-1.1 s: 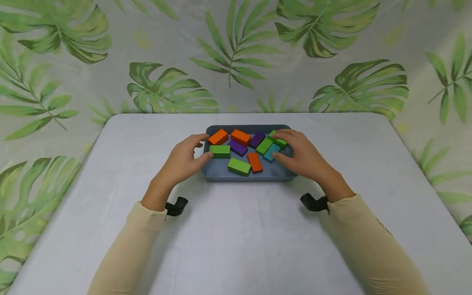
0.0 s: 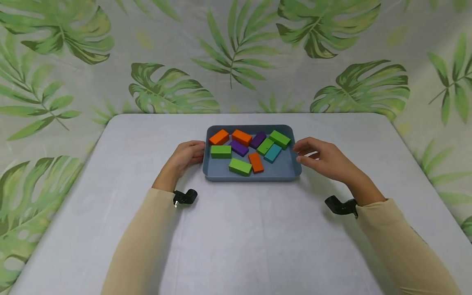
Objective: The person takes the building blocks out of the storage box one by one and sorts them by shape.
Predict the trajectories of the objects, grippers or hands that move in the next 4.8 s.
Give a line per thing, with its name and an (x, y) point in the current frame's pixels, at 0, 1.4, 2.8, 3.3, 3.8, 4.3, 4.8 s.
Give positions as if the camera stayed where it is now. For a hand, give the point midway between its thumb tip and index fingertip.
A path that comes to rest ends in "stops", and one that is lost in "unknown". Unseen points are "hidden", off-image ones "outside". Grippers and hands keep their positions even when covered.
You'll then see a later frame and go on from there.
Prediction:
right hand: (297, 154) (279, 146) (243, 137) (240, 143) (240, 143) (238, 139) (238, 137)

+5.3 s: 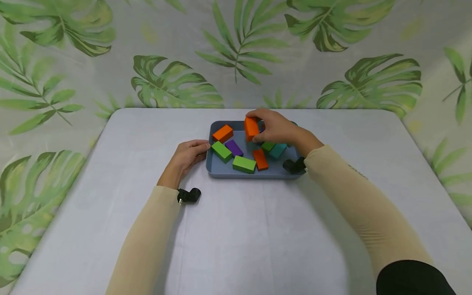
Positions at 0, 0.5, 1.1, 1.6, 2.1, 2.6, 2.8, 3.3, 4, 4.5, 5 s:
orange rectangular block: (252, 129) (260, 126) (278, 122) (295, 116) (305, 117) (312, 126) (311, 130) (308, 135) stops
right hand: (252, 129) (262, 125) (278, 121) (295, 115) (305, 117) (311, 126) (311, 129) (308, 134) (307, 136) (308, 132) (301, 121)

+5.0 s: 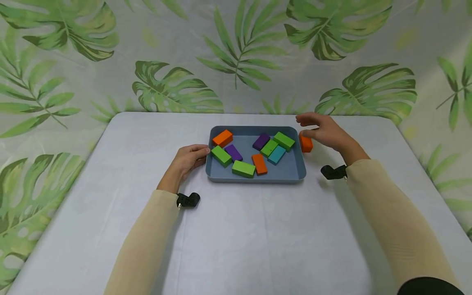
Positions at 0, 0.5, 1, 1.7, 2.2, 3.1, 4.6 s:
orange rectangular block: (223, 138) (223, 138) (223, 138) (223, 138) (220, 139) (219, 143) (233, 132)
right hand: (300, 126) (275, 125) (248, 136) (226, 134) (221, 136) (220, 142) (232, 130)

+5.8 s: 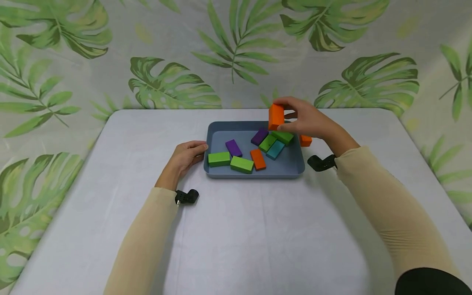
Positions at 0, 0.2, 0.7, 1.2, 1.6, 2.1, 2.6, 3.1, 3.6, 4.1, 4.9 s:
orange rectangular block: (277, 117) (284, 115) (309, 111) (320, 117) (322, 126) (321, 132) stops
right hand: (278, 116) (285, 114) (309, 110) (321, 115) (324, 124) (323, 129) (323, 132) (322, 134) (322, 134) (324, 117) (288, 117)

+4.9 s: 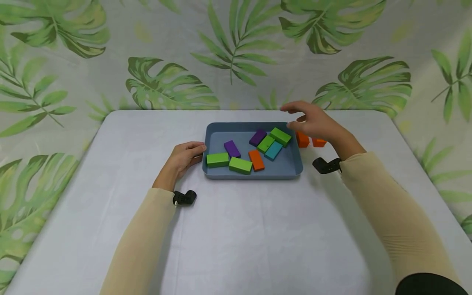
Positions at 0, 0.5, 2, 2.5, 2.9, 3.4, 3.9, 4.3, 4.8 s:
green rectangular block: (240, 166) (240, 166) (240, 166) (240, 166) (239, 166) (239, 166) (241, 162) (243, 153) (246, 147)
right hand: (287, 118) (268, 132) (245, 162) (242, 162) (243, 166) (243, 166) (241, 161) (244, 151) (246, 146)

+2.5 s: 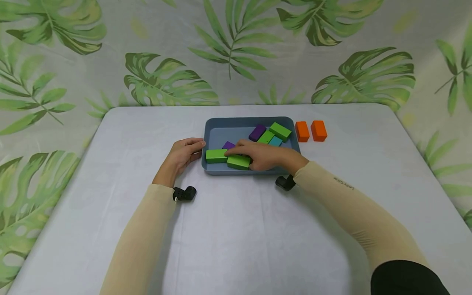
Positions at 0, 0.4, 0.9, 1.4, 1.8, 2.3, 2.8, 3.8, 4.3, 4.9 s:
green rectangular block: (239, 161) (238, 162) (239, 162) (241, 158) (242, 149) (245, 143) (251, 139) (292, 129) (321, 125) (336, 126)
right hand: (242, 158) (243, 162) (242, 162) (240, 157) (243, 147) (245, 142) (251, 137) (292, 129) (321, 125) (334, 125)

